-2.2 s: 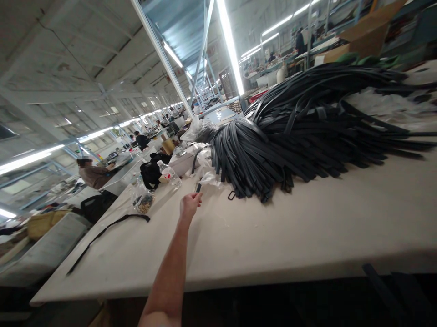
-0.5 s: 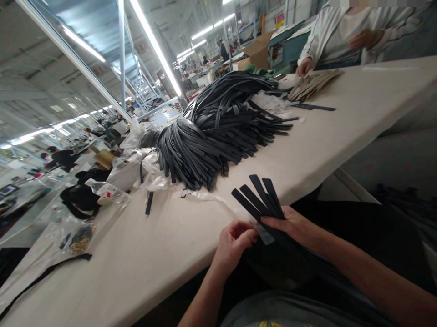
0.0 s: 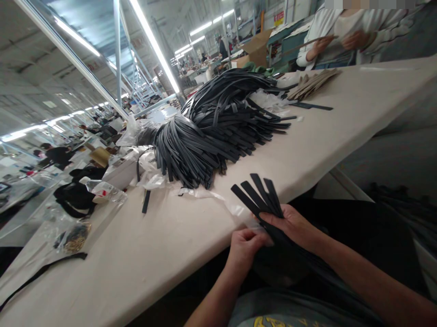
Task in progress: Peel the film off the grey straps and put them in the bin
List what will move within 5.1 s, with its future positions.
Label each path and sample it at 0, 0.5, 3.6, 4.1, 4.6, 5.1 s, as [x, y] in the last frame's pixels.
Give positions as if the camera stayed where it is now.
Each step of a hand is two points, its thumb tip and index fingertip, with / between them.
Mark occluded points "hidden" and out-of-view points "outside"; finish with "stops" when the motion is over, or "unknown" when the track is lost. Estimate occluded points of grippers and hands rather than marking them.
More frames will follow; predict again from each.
bunch of dark grey straps: [268, 207] [323, 265] [340, 281] [343, 288] [337, 276] [331, 264]
clear plastic film sleeve: [236, 209] [232, 208] [281, 235] [279, 232] [286, 235] [297, 244]
dark grey strap: hidden [286, 242] [305, 257] [306, 261] [311, 262] [314, 263]
left hand: [268, 235]/[271, 241] [253, 218]/[255, 224] [289, 238]/[292, 244] [288, 234]/[289, 238] [294, 238]/[296, 243] [305, 246]/[307, 252]
right hand: [259, 213]/[262, 223] [314, 270]/[331, 298] [325, 278]/[334, 297] [332, 286]/[344, 309] unknown

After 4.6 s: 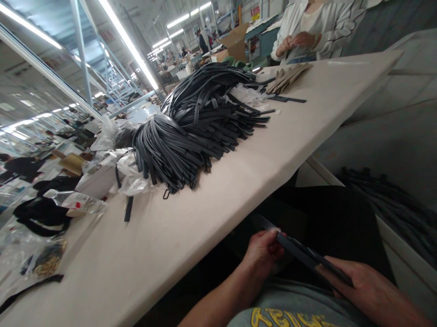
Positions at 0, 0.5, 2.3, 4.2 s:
bunch of dark grey straps: [314, 258] [308, 248] outside outside
clear plastic film sleeve: [269, 226] [278, 234] [327, 226] hidden
dark grey strap: [292, 248] [294, 249] [332, 249] hidden
left hand: [277, 228]/[279, 232] [286, 234]/[288, 239] [343, 252]/[338, 240] [292, 256]/[287, 242]

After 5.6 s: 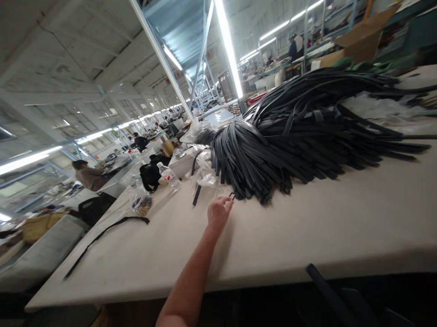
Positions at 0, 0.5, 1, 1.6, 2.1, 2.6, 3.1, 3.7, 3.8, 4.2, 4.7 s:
bunch of dark grey straps: hidden hidden hidden [375, 310] [364, 304] [415, 316] [371, 320] [369, 314] [373, 312] outside hidden
clear plastic film sleeve: [208, 180] [213, 182] [306, 248] [299, 242] [292, 236] [327, 268] [334, 264] [344, 259] [345, 260] [354, 264] [357, 254]
left hand: [234, 205]/[234, 205] [228, 189]/[229, 192] [315, 288]/[324, 293] [306, 275]/[307, 273] outside outside outside outside outside outside [417, 305]/[408, 305]

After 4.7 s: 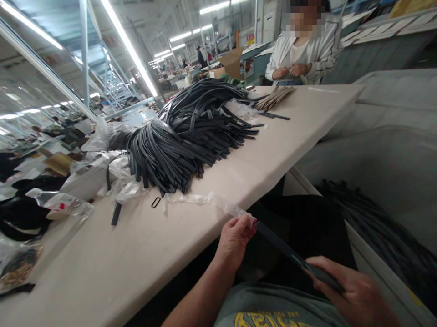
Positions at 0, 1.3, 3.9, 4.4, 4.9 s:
bunch of dark grey straps: [322, 275] hidden outside outside outside
clear plastic film sleeve: [215, 202] [263, 216] [286, 213] [290, 222] [285, 236]
dark grey strap: [280, 245] [280, 239] [314, 261] [302, 245] [285, 252]
left hand: [247, 215]/[249, 217] [305, 269]/[309, 270] [318, 260]/[324, 267] [310, 251]/[321, 258] [301, 203]/[300, 201]

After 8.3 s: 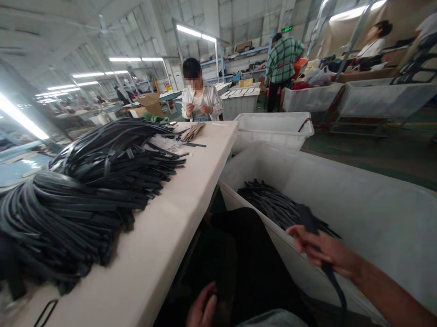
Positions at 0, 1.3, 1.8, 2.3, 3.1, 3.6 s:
bunch of dark grey straps: [317, 241] hidden hidden [193, 281] [156, 275] [192, 256]
clear plastic film sleeve: hidden outside outside [111, 308] [157, 309] [146, 291]
dark grey strap: hidden hidden hidden [178, 272] [132, 288] [174, 254]
left hand: [216, 291]/[217, 284] [2, 321]/outside [20, 300]/[21, 305] outside/[135, 324] outside/[168, 322] [166, 301]/[175, 303]

